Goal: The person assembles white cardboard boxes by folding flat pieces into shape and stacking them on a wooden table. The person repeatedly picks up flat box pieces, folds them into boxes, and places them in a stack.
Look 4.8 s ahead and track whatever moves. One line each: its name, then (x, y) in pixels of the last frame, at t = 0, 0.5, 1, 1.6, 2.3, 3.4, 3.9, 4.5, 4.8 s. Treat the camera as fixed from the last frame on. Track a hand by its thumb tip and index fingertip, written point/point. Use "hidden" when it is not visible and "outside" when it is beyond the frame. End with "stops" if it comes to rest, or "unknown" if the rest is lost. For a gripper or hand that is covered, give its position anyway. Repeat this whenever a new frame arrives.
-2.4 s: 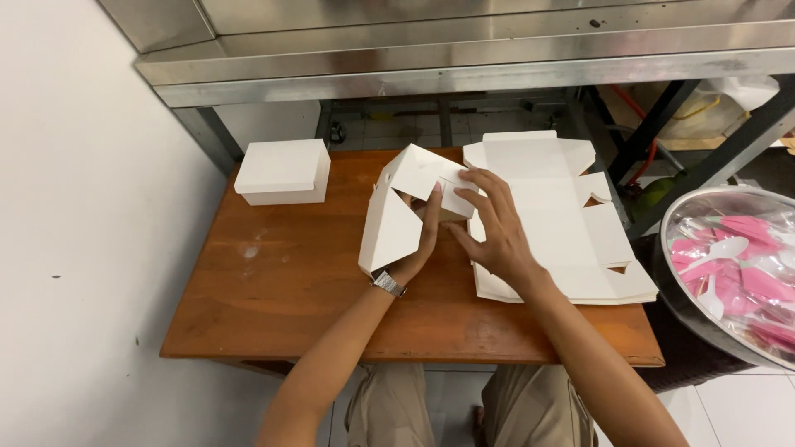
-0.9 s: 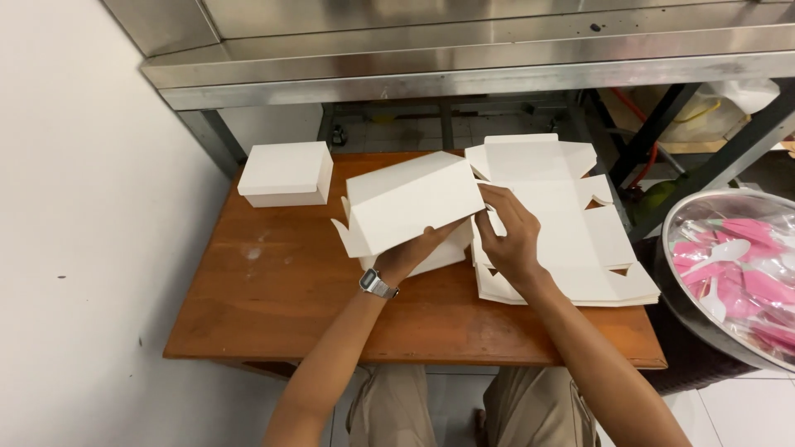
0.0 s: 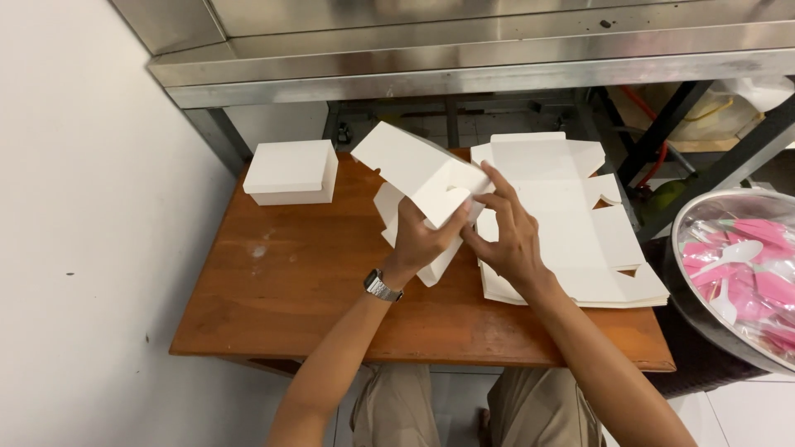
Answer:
white cardboard box: (422, 192) (402, 185) (472, 192) (604, 201) (551, 228) (550, 226) (546, 225) (543, 222) (540, 231)
left hand: (469, 209)/(457, 177) (438, 190)/(418, 169) (470, 243)/(472, 237) (490, 228)/(488, 211) (526, 280)/(516, 210) (545, 217)/(516, 187) (528, 174)/(510, 151) (555, 297)/(550, 244) (545, 321)/(544, 261)
right hand: (460, 213)/(478, 198) (483, 224)/(487, 192) (535, 177)/(565, 142) (669, 259)/(671, 242) (616, 270)/(635, 257) (548, 203)/(558, 177) (541, 166)/(546, 146) (569, 247)/(577, 222) (565, 269)/(569, 237)

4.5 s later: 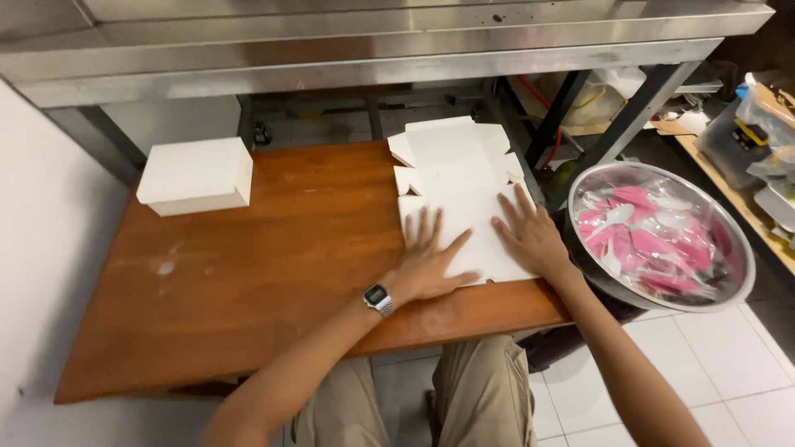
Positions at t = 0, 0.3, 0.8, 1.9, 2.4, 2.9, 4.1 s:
white cardboard box: (196, 175) (196, 175) (196, 175) (196, 175) (264, 179) (353, 146) (403, 133)
left hand: (481, 269)/(472, 221) (474, 293)/(467, 237) (469, 289)/(454, 241) (353, 194)/(335, 185) (246, 177)/(211, 167) (353, 178)/(316, 131) (371, 189)/(330, 142)
right hand: (488, 223)/(493, 199) (487, 243)/(487, 213) (491, 288)/(494, 244) (520, 228)/(517, 208) (393, 225)/(379, 200) (382, 199)/(391, 163) (468, 142)/(474, 136)

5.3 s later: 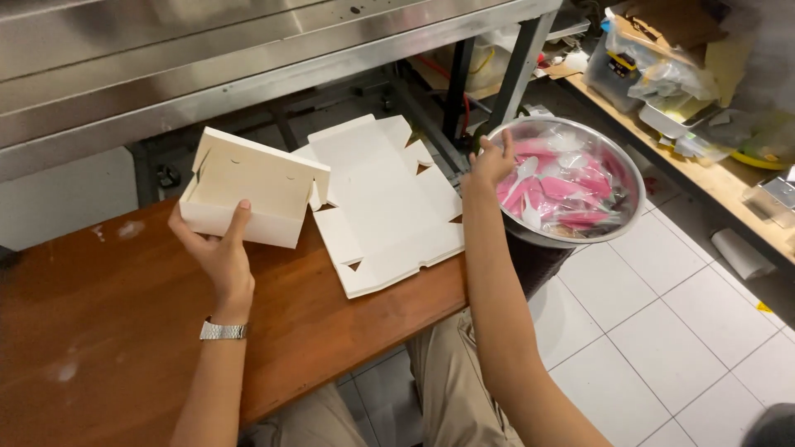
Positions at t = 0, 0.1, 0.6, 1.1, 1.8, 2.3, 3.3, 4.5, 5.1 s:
white cardboard box: (252, 189) (251, 188) (251, 194) (225, 216) (244, 220) (239, 202) (233, 217) (234, 232) (205, 233)
left hand: (258, 197)/(191, 191) (255, 196)/(190, 193) (249, 191)/(202, 187) (310, 227)/(292, 215) (287, 232)/(277, 257) (281, 234)/(287, 241) (285, 221)/(272, 188) (299, 244)/(308, 229) (281, 235)/(219, 204)
right hand: (484, 137)/(506, 129) (480, 129)/(499, 124) (309, 204)/(313, 163) (299, 220)/(284, 214) (305, 262)/(293, 255) (296, 229)/(297, 227) (303, 228)/(278, 172) (311, 200)/(316, 208) (296, 228)/(298, 221)

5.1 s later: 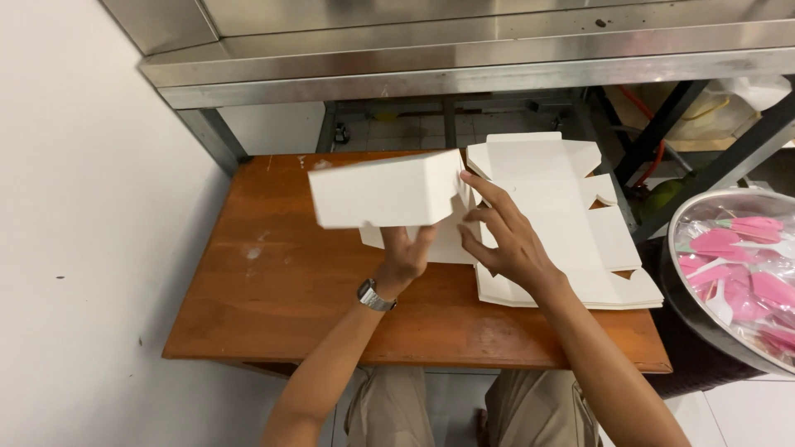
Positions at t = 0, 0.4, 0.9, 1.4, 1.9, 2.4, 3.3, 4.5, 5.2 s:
white cardboard box: (395, 199) (416, 210) (391, 197) (396, 201) (415, 195) (393, 218) (439, 225) (542, 220) (535, 228)
left hand: (440, 222)/(405, 177) (434, 221)/(464, 203) (440, 222)/(449, 207) (435, 205)/(427, 210) (439, 194)/(414, 173) (439, 187)/(422, 149) (351, 199)/(334, 178) (554, 264)/(541, 231) (530, 218)/(515, 187)
right hand: (462, 223)/(470, 217) (476, 214)/(486, 220) (476, 204)/(488, 190) (472, 220)/(459, 211) (475, 207)/(482, 217) (505, 190)/(508, 167) (565, 232)/(552, 211) (567, 259)/(557, 229) (543, 212)/(548, 185)

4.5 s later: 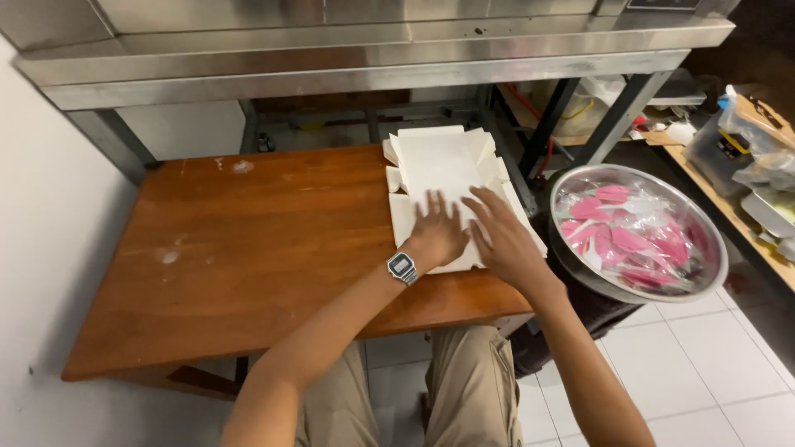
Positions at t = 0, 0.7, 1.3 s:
left hand: (469, 235)/(457, 209) (445, 198)/(431, 174) (438, 171)/(424, 153)
right hand: (475, 224)/(464, 200) (456, 192)/(458, 170) (457, 163)/(466, 144)

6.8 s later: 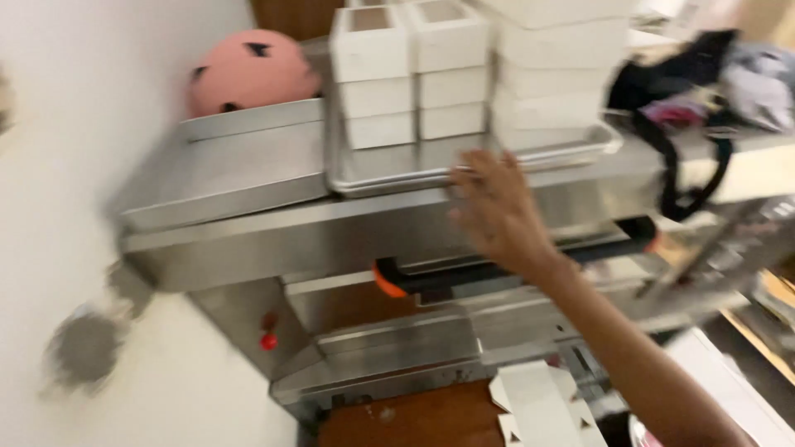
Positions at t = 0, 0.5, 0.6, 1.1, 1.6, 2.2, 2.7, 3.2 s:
right hand: (452, 209)/(450, 174) outside outside outside outside outside unknown

